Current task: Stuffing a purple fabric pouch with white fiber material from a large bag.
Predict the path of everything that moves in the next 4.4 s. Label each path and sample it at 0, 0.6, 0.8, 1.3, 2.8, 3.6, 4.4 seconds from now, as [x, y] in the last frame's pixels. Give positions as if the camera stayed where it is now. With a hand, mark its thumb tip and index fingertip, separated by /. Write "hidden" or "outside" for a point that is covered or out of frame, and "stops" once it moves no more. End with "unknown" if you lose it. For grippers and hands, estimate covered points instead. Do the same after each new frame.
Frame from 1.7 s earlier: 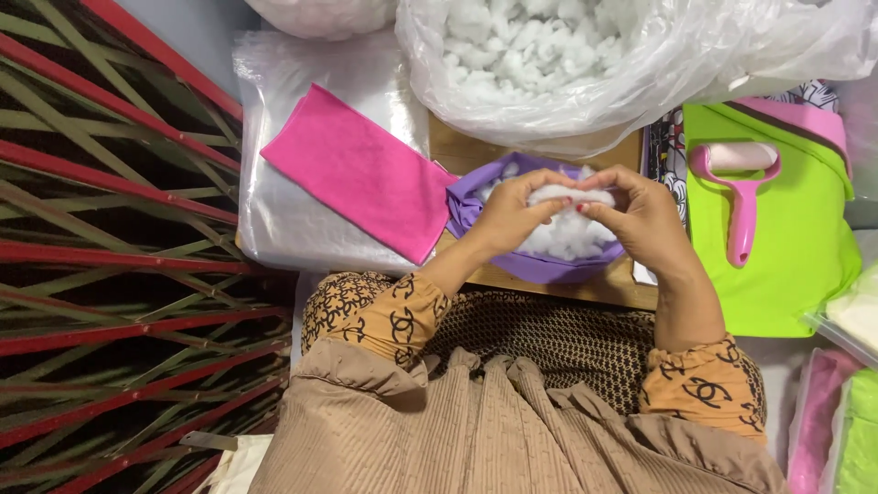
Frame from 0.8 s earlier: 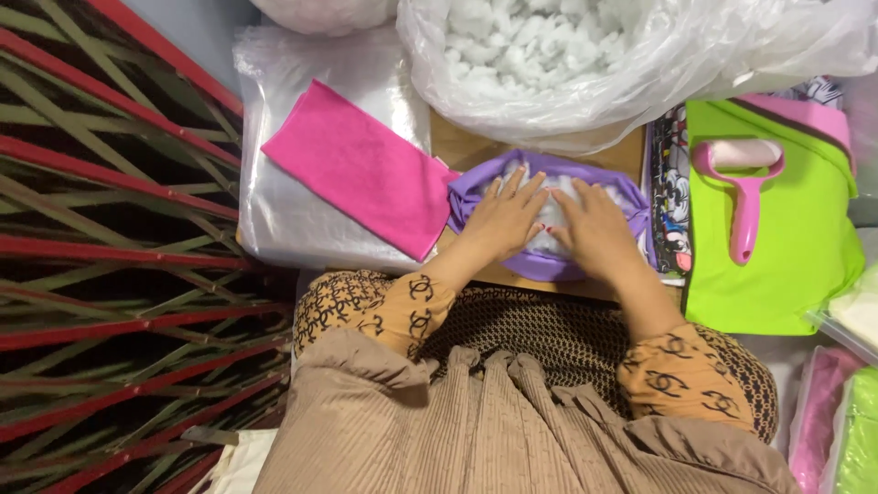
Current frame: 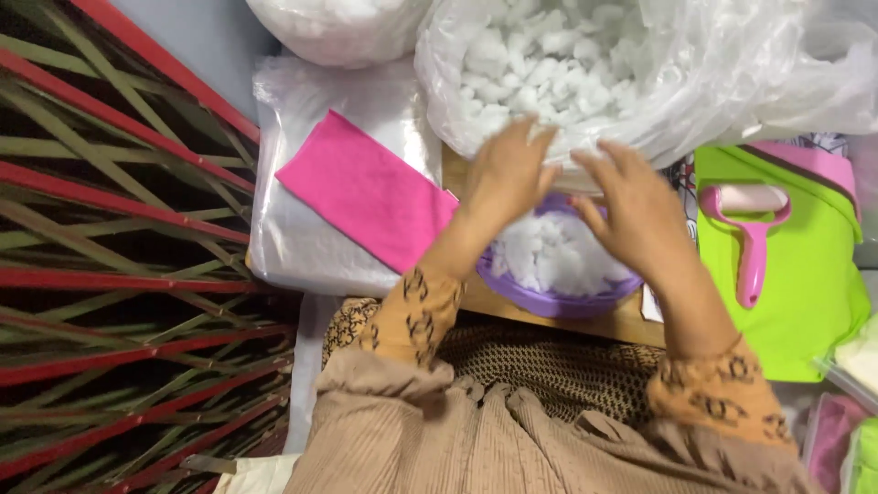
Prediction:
white fiber clump: hidden hidden hidden [562, 71] [586, 130] [560, 253] [548, 277]
left hand: [554, 167]/[552, 130] [526, 37]/outside [532, 87]/[532, 23] [532, 117]/[540, 96] [545, 179]/[549, 148] [527, 244]/[534, 230] [529, 296]/[523, 263]
right hand: [575, 200]/[575, 154] [550, 25]/outside [561, 76]/[561, 38] [586, 133]/[568, 115] [616, 140]/[630, 107] [599, 257]/[593, 235] [566, 311]/[569, 256]

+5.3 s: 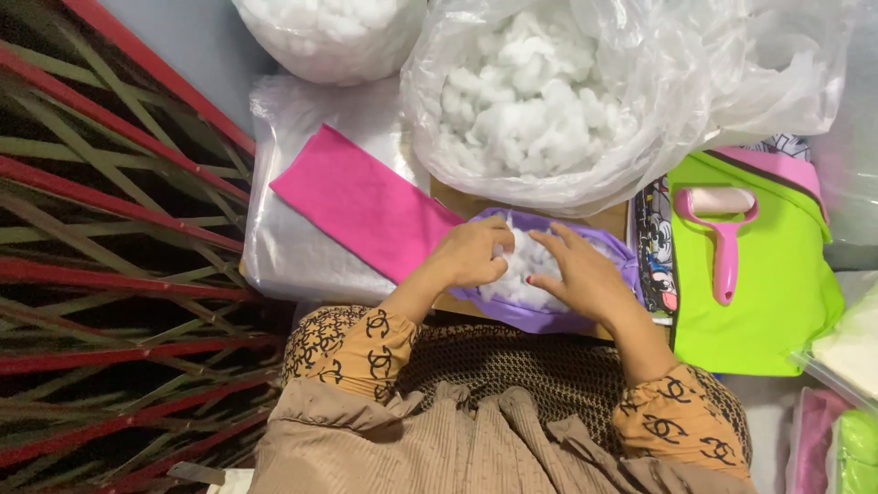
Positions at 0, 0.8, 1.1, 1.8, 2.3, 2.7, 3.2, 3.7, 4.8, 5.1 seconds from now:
purple fabric pouch: [546, 270] [546, 270] [546, 270] [557, 253] [554, 260] [552, 260] [540, 262] [555, 265] stops
left hand: [502, 263]/[511, 255] [509, 287]/[516, 256] [518, 270]/[518, 244] [446, 229]/[455, 235] [461, 256]/[469, 248] [457, 263]/[469, 251] [512, 275]/[521, 251] [480, 236]/[469, 225] [467, 235]/[471, 238] [466, 226]/[467, 237]
right hand: [532, 281]/[532, 237] [559, 288]/[548, 252] [577, 293]/[566, 247] [671, 246]/[672, 244] [522, 291]/[510, 280] [512, 277]/[496, 249] [629, 250]/[631, 241] [635, 267]/[638, 266] [646, 247]/[640, 221] [650, 239]/[640, 247]

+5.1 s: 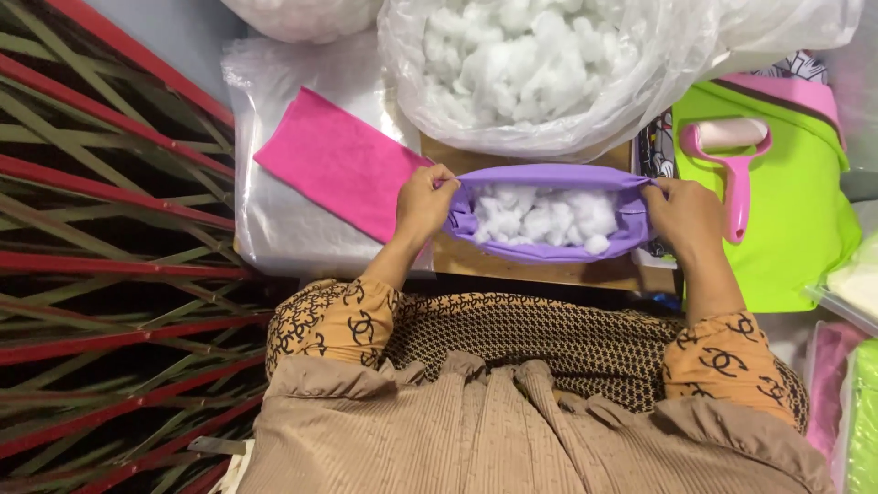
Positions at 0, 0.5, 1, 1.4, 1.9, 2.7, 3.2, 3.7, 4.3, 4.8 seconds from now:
white fiber wad: hidden hidden hidden hidden [526, 88] [529, 64] [580, 72] [530, 167] [535, 177] [557, 190]
left hand: [456, 184]/[459, 196] [494, 217]/[498, 213] [524, 215]/[523, 201] [515, 115]/[514, 61] [505, 112]/[503, 88] [487, 94]/[486, 82] [526, 134]/[504, 92] [505, 173]/[508, 157] [523, 171]/[508, 141] [520, 200]/[518, 196]
right hand: [652, 182]/[642, 192] [595, 229]/[580, 213] [574, 212]/[563, 192] [537, 104]/[542, 43] [553, 104]/[551, 78] [567, 58]/[559, 36] [601, 68]/[610, 38] [572, 167]/[565, 143] [554, 170]/[551, 150] [612, 169]/[603, 143]

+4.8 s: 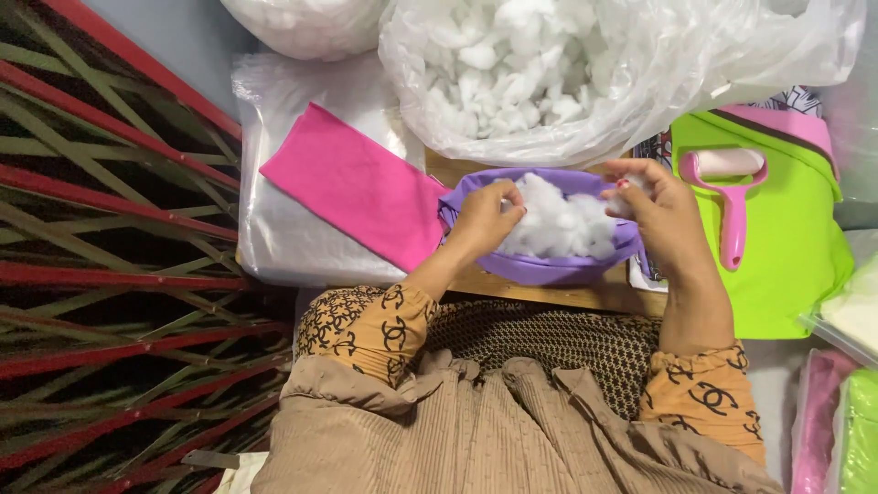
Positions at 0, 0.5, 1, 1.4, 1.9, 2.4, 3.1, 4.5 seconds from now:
white fiber wad: [560, 209] [546, 198] [557, 197] [528, 218] [525, 203] [544, 196] [554, 200] [539, 177]
left hand: [523, 217]/[522, 213] [526, 200]/[518, 163] [496, 210]/[515, 185] [492, 231]/[524, 194] [507, 216]/[519, 180] [530, 217]/[539, 194] [494, 165]/[489, 163] [537, 197]/[534, 176]
right hand: [614, 191]/[606, 166] [561, 214]/[568, 185] [581, 216]/[582, 195] [581, 223]/[549, 204] [575, 218]/[548, 209] [560, 205]/[557, 181] [637, 201]/[636, 188] [555, 197]/[564, 151]

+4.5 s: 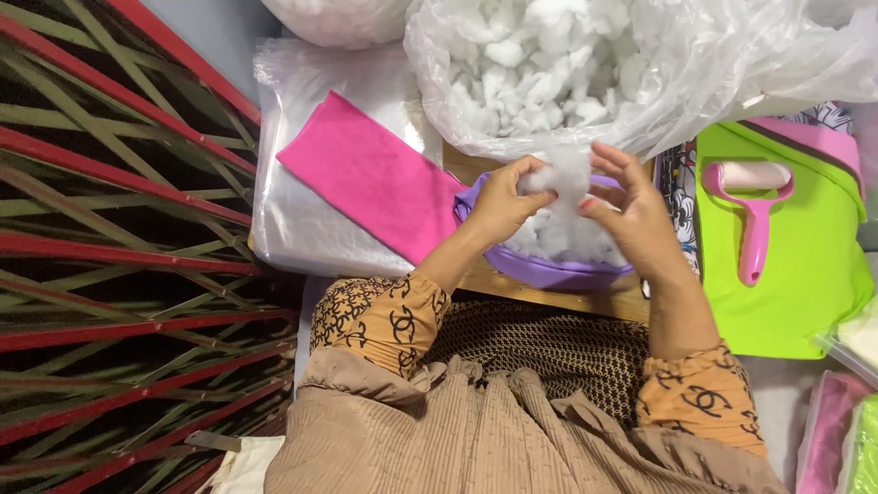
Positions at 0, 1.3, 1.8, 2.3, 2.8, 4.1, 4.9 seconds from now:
white fiber wad: [560, 178] [567, 228] [554, 230] hidden hidden hidden hidden
left hand: [556, 198]/[554, 177] [550, 247]/[562, 225] [533, 233]/[548, 211] [475, 209]/[480, 200] [517, 213]/[521, 197] [539, 243]/[549, 203] [533, 69]/[537, 52]
right hand: [576, 199]/[588, 153] [591, 239]/[588, 208] [576, 250]/[565, 215] [505, 241]/[499, 232] [593, 236]/[581, 213] [570, 251]/[568, 212] [555, 82]/[554, 44]

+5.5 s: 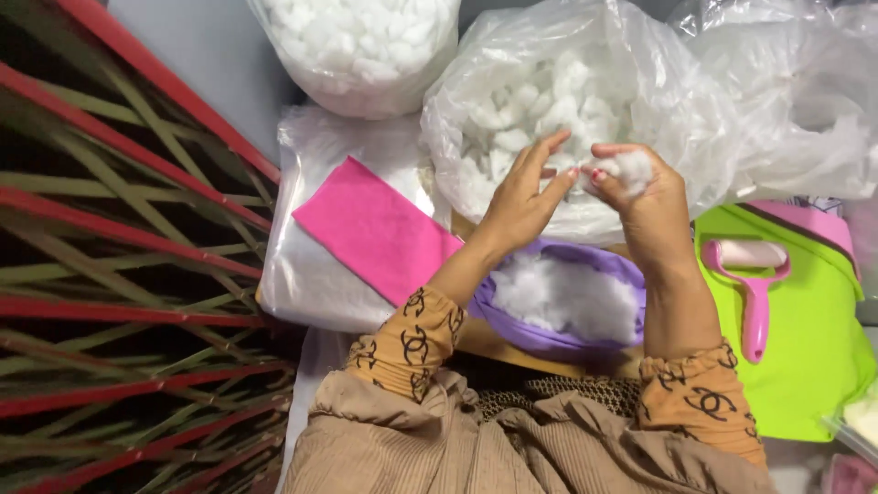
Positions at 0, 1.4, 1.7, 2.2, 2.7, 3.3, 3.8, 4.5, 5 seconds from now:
small white fiber tuft: [624, 170] [564, 271] [582, 281] [557, 301] hidden hidden hidden hidden hidden
fluffy white fiber clump: hidden hidden hidden hidden hidden [528, 184] [581, 175] [567, 154] [564, 168]
left hand: [574, 180]/[567, 142] [571, 275]/[567, 251] [553, 280]/[559, 267] [548, 321]/[550, 290] [558, 252]/[557, 237] [507, 193]/[513, 191] [541, 203]/[542, 168] [546, 173]/[538, 155] [550, 192]/[558, 144]
right hand: [592, 177]/[596, 151] [575, 285]/[569, 268] [603, 289]/[598, 283] [572, 324]/[570, 293] [587, 273]/[580, 251] [546, 204]/[539, 192] [623, 179]/[629, 153] [589, 217]/[581, 208] [564, 196]/[571, 174]

